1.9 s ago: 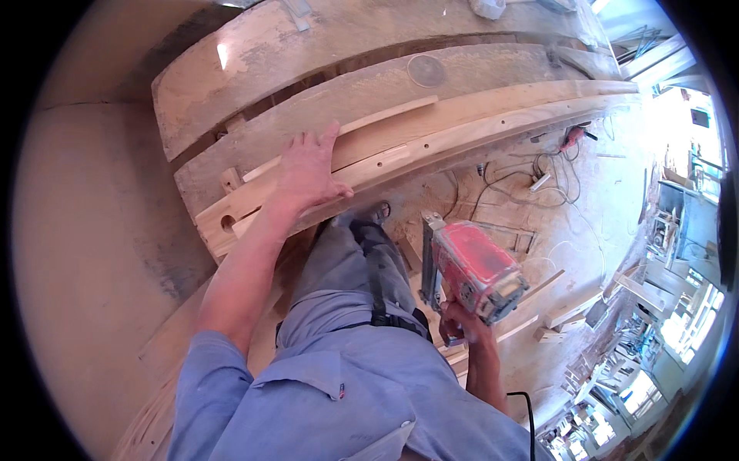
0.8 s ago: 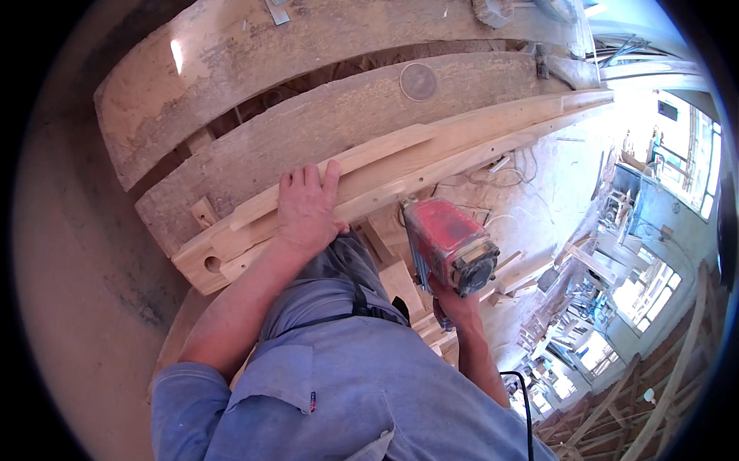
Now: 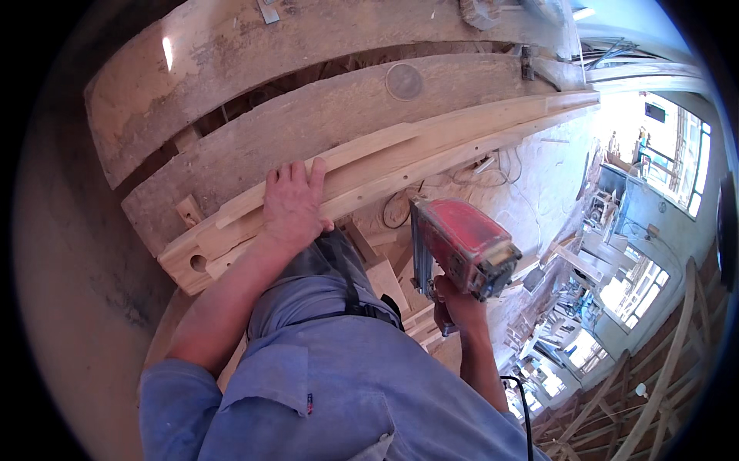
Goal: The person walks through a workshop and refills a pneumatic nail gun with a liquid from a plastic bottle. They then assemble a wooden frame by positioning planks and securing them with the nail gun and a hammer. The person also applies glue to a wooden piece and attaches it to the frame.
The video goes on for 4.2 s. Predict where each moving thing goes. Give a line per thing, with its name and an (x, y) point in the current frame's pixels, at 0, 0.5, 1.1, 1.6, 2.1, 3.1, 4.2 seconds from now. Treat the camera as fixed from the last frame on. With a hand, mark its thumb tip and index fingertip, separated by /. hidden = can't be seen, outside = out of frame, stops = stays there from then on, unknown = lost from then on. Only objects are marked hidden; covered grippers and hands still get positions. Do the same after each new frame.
red pneumatic nail gun: (461, 247) (444, 246) (450, 250) (431, 245) (422, 268) (386, 275) (387, 283)
thin wooden board with a raised strip: (375, 153) (379, 162) (346, 170) (345, 155) (347, 170) (301, 182) (309, 181)
left hand: (329, 225)/(319, 164) (338, 203)/(325, 162) (289, 189)/(283, 184) (220, 209)/(222, 188) (252, 221)/(250, 176) (242, 255)/(230, 193) (240, 247)/(229, 189)
right hand: (435, 285)/(440, 273) (428, 288)/(431, 281) (432, 291)/(437, 282) (425, 279)/(426, 278) (406, 303)/(411, 306) (366, 320)/(376, 321) (388, 337)/(396, 332)

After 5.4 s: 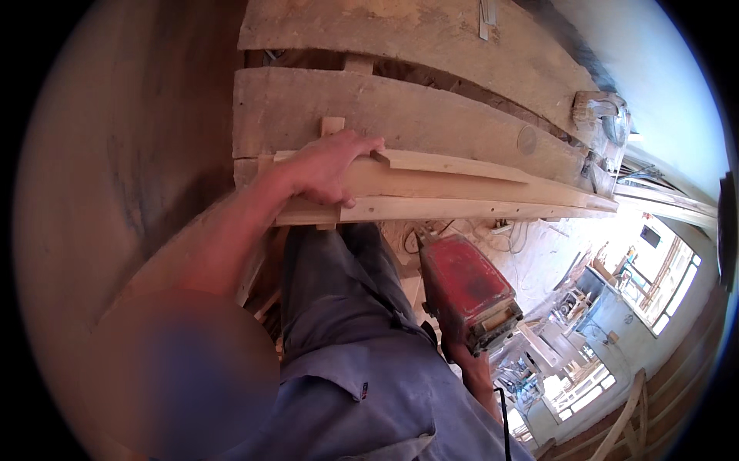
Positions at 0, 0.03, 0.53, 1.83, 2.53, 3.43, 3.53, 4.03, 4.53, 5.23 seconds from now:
red pneumatic nail gun: (466, 289) (468, 291) (470, 296) (523, 261) (525, 260) (525, 260) (525, 259) (520, 272) (518, 280) (511, 289)
thin wooden board with a raised strip: (485, 182) (486, 183) (505, 185) (485, 183) (481, 190) (500, 185) (503, 186) (510, 185) (503, 181) (515, 141)
left hand: (350, 199)/(380, 143) (351, 199)/(379, 143) (411, 199)/(420, 154) (431, 201)/(439, 153) (432, 209)/(441, 157) (480, 202)/(494, 163) (489, 201)/(495, 163) (522, 184)/(494, 161) (504, 184)/(491, 162) (477, 217)/(499, 196)
right hand: (450, 332)/(456, 322) (449, 328)/(456, 317) (450, 313)/(457, 304) (510, 280)/(508, 264) (513, 279)/(510, 267) (509, 280)/(508, 265) (510, 280)/(509, 263) (512, 290)/(507, 279) (506, 303)/(508, 292) (492, 309)/(498, 298)

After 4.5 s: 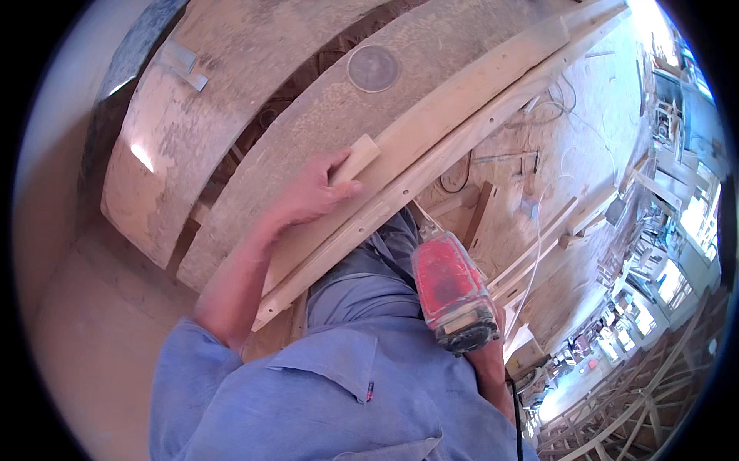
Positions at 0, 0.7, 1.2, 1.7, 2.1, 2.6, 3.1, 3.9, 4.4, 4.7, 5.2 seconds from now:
red pneumatic nail gun: (451, 288) (461, 285) (472, 279) (502, 268) (524, 255) (546, 234) (560, 196) (543, 125) (547, 140) stops
thin wooden board with a raised strip: (375, 161) (389, 51) stops
left hand: (361, 184)/(349, 152) (376, 228)/(379, 188) (364, 226)/(363, 184) (368, 210)/(351, 167) (388, 199)/(366, 158) (513, 102)/(521, 69) (524, 78)/(523, 45) (577, 24)/outside (578, 31)/(584, 5) (589, 36)/(589, 12) (545, 85)/(539, 64)
right hand: (451, 316)/(459, 293) (453, 315)/(464, 292) (466, 304)/(477, 285) (492, 290)/(493, 284) (514, 278)/(517, 272) (532, 256)/(544, 247) (554, 210)/(552, 203) (544, 132)/(543, 127) (552, 155)/(550, 150) (596, 90)/(595, 82) outside

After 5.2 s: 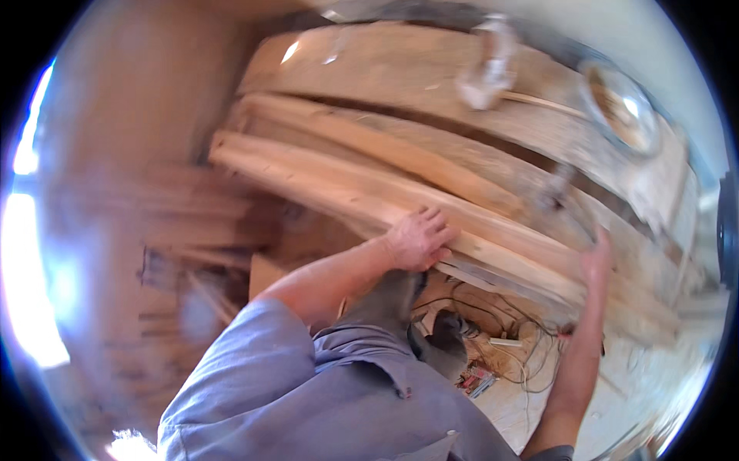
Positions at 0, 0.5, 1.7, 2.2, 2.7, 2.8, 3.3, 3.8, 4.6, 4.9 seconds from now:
hammer with a wooden handle: (566, 198) (573, 195) (273, 151) (264, 156) (263, 184) (263, 185) (249, 183) (247, 185) (220, 169) (206, 167)
left hand: (442, 255)/(450, 232) (332, 218)/(337, 198) (262, 156)/(254, 141) (264, 155)/(258, 141) (259, 152)/(250, 138) (251, 151)/(239, 141) (231, 155)/(216, 170) (225, 167)/(225, 179) (227, 183)/(239, 180) (237, 190)/(251, 185)
right hand: (590, 247)/(593, 224) (599, 225)/(601, 206) (317, 169)/(326, 165) (307, 192)/(314, 176) (307, 210)/(309, 197) (306, 214)/(309, 201) (285, 210)/(288, 193) (284, 216)/(287, 200) (252, 198)/(260, 183) (233, 184)/(238, 167)

